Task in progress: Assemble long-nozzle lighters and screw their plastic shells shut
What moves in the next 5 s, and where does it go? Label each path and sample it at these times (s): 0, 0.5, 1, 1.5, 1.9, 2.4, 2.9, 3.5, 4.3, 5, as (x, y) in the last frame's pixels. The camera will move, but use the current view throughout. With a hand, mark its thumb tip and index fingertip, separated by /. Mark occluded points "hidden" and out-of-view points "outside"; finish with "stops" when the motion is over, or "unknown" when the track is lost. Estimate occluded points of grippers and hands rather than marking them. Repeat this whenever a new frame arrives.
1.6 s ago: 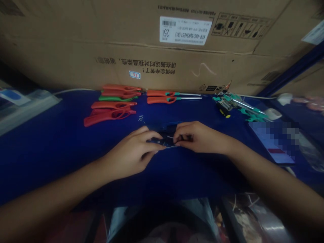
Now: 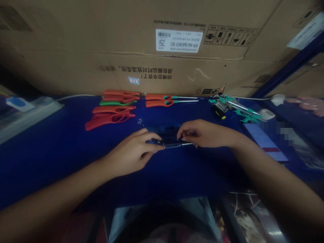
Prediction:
green plastic trigger: hidden hidden hidden hidden hidden hidden hidden hidden (197, 108) (183, 131)
left hand: (155, 149)/(168, 151) (155, 149)/(167, 150) (156, 149)/(164, 141) (157, 149)/(166, 144) (156, 149)/(166, 144) (159, 148)/(164, 143) (158, 149)/(164, 142) (158, 148)/(164, 142) (158, 150)/(165, 144) (156, 151)/(161, 147)
right hand: (183, 140)/(178, 141) (184, 144)/(184, 144) (182, 145)/(175, 144) (182, 144)/(175, 146) (179, 150)/(177, 150) (219, 107)/(216, 103) (218, 100)/(212, 99) (212, 100)/(209, 102) (195, 110)/(192, 105) (184, 130)/(186, 129)

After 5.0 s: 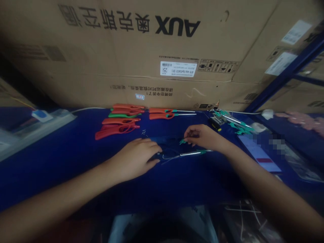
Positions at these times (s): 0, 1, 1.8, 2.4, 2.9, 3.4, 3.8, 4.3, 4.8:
green plastic trigger: (183, 142) (172, 153) (167, 155) (166, 154) (166, 154) (167, 154) (167, 154) stops
right hand: (184, 141)/(185, 140) (179, 154)/(178, 155) (173, 157)/(174, 159) (174, 156)/(173, 158) (173, 156)/(173, 158) (175, 157)/(174, 160) (175, 157)/(175, 159) (176, 156)/(175, 159) (178, 157)/(173, 155)

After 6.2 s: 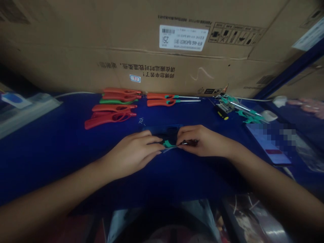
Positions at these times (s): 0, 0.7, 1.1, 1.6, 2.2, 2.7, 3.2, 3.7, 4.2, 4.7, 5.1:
small clear gas tank with valve: hidden hidden hidden hidden (162, 129) (153, 128) (157, 131) (159, 134) (158, 134) (164, 140) (164, 141)
left hand: (159, 152)/(167, 150) (159, 151)/(166, 150) (158, 151)/(163, 146) (154, 149)/(161, 146) (166, 140)/(169, 133) (161, 133)/(162, 132) (162, 137)/(163, 124) (164, 142)/(164, 137) (157, 131)/(162, 139) (164, 142)/(167, 140) (164, 144)/(165, 141)
right hand: (181, 147)/(176, 149) (185, 136)/(182, 138) (228, 110)/(228, 106) (225, 112)/(226, 112) (169, 137)/(172, 135) (177, 156)/(171, 155) (176, 152)/(169, 151) (174, 147)/(173, 147) (172, 140)/(173, 141) (174, 143)/(170, 145) (174, 142)/(171, 144)

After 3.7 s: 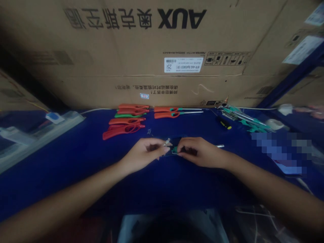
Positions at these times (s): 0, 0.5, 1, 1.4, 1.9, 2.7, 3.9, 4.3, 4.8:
small clear gas tank with valve: (166, 143) (165, 143) (170, 149) stops
left hand: (170, 150)/(171, 146) (164, 140)/(169, 148) (171, 150)/(173, 149) stops
right hand: (180, 155)/(179, 155) (178, 149)/(179, 150) (179, 151)/(175, 153) (180, 150)/(177, 152) (179, 150)/(176, 151) (177, 150)/(177, 152) (177, 146)/(179, 148) stops

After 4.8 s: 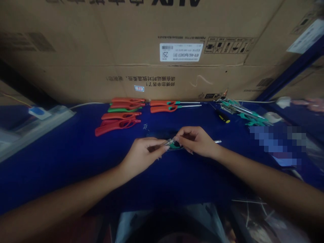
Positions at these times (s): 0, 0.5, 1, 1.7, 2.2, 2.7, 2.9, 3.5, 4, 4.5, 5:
small clear gas tank with valve: (166, 143) (166, 143) (167, 143) (166, 143) (167, 143) (167, 144) (167, 144) (167, 144) (164, 143) (159, 148) (160, 149)
left hand: (168, 148)/(170, 145) (168, 148)/(171, 144) (168, 148)/(171, 144) (168, 148)/(171, 143) (168, 149)/(170, 144) (169, 149)/(170, 146) (169, 150)/(170, 146) (168, 149)/(170, 146) (165, 149)/(165, 142) (159, 153)/(160, 150) (159, 150)/(161, 148)
right hand: (172, 142)/(178, 142) (172, 143)/(176, 144) (173, 143)/(177, 145) (173, 144)/(175, 144) (173, 143)/(175, 144) (171, 142)/(174, 142) (171, 141)/(175, 143) (173, 143)/(175, 144) (176, 133)/(176, 139) (176, 133)/(175, 137) (178, 156)/(163, 148)

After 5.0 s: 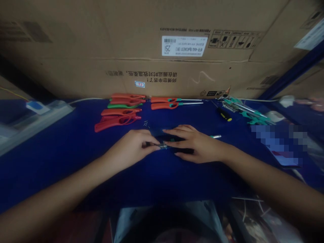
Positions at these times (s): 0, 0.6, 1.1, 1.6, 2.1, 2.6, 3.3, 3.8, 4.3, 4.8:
blue plastic shell half: (165, 132) (165, 132) (165, 132) (165, 132) (165, 132) (165, 132) (165, 132) (165, 132) (172, 129) (180, 123)
left hand: (160, 147)/(162, 146) (160, 146)/(162, 148) (159, 146)/(161, 141) (164, 152)/(175, 147) (163, 151)/(174, 147) (164, 152)/(174, 147) (162, 149)/(169, 147) (164, 154)/(174, 147) (164, 153)/(174, 146) (159, 148)/(163, 141)
right hand: (178, 153)/(164, 145) (179, 155)/(165, 147) (181, 145)/(178, 146) (181, 145)/(179, 146) (181, 146)/(178, 147) (180, 145)/(178, 147) (183, 135)/(175, 135) (184, 135)/(174, 135) (184, 134)/(181, 135) (189, 122)/(188, 123)

